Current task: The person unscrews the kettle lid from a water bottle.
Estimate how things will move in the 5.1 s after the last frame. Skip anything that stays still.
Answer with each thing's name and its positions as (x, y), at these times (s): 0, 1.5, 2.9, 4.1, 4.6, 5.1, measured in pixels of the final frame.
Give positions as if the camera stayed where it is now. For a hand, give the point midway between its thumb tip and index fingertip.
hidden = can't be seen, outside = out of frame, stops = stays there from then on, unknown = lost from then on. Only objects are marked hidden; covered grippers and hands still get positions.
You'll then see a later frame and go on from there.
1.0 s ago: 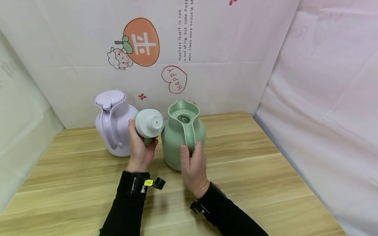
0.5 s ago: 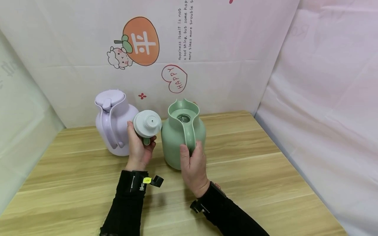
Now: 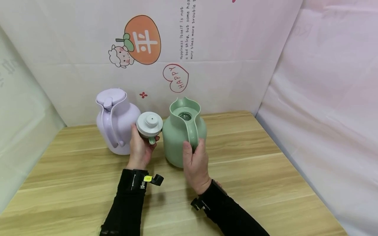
green thermos kettle: (184, 133) (186, 124) (191, 118) (195, 115) stops
green and grey kettle lid: (149, 125) (153, 125) (159, 126) (165, 129) stops
left hand: (146, 123) (155, 127) (165, 136) (170, 138) stops
right hand: (191, 140) (196, 125) (203, 118) (208, 115) stops

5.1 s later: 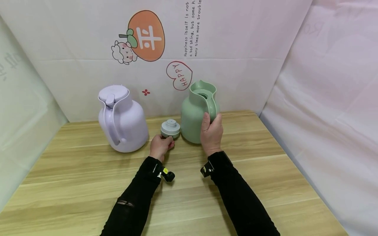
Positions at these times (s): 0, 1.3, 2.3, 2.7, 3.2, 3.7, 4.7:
left hand: (175, 137) (175, 138) (176, 140) (174, 138) (174, 137) (168, 133) (162, 143)
right hand: (213, 114) (213, 113) (213, 114) (213, 113) (213, 112) (212, 113) (193, 137)

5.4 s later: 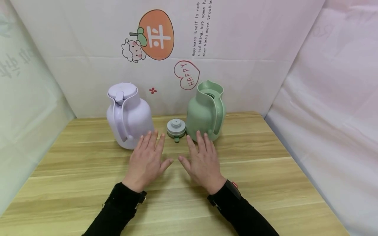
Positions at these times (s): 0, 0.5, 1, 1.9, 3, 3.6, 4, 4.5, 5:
left hand: (172, 147) (167, 138) (136, 123) (128, 122) stops

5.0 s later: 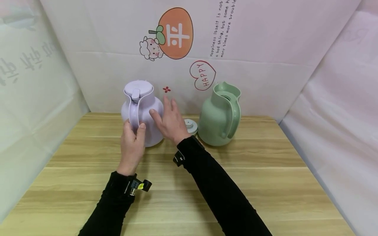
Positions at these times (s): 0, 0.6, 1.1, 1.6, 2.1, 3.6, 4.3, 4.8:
purple thermos kettle: (142, 116) (142, 116) (142, 115) (142, 115) (142, 116) (144, 122) (145, 126) (146, 129)
purple kettle lid: (138, 88) (138, 88) (138, 88) (138, 88) (138, 89) (141, 95) (143, 98) (145, 101)
left hand: (144, 120) (144, 120) (143, 120) (144, 118) (144, 116) (151, 123) (153, 127) (154, 131)
right hand: (163, 102) (158, 100) (155, 102) (154, 103) (154, 103) (157, 110) (160, 114) (161, 117)

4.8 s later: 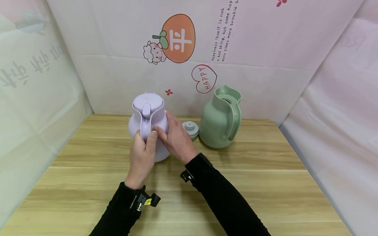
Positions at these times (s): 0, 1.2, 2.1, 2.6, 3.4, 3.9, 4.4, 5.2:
purple thermos kettle: (149, 130) (152, 133) (154, 134) (158, 135) stops
purple kettle lid: (148, 103) (151, 107) (154, 107) stops
left hand: (156, 132) (160, 138) (160, 139) (163, 140) (165, 142) stops
right hand: (163, 118) (166, 123) (169, 124) (171, 125) (177, 108) (155, 98) (156, 112) (160, 113)

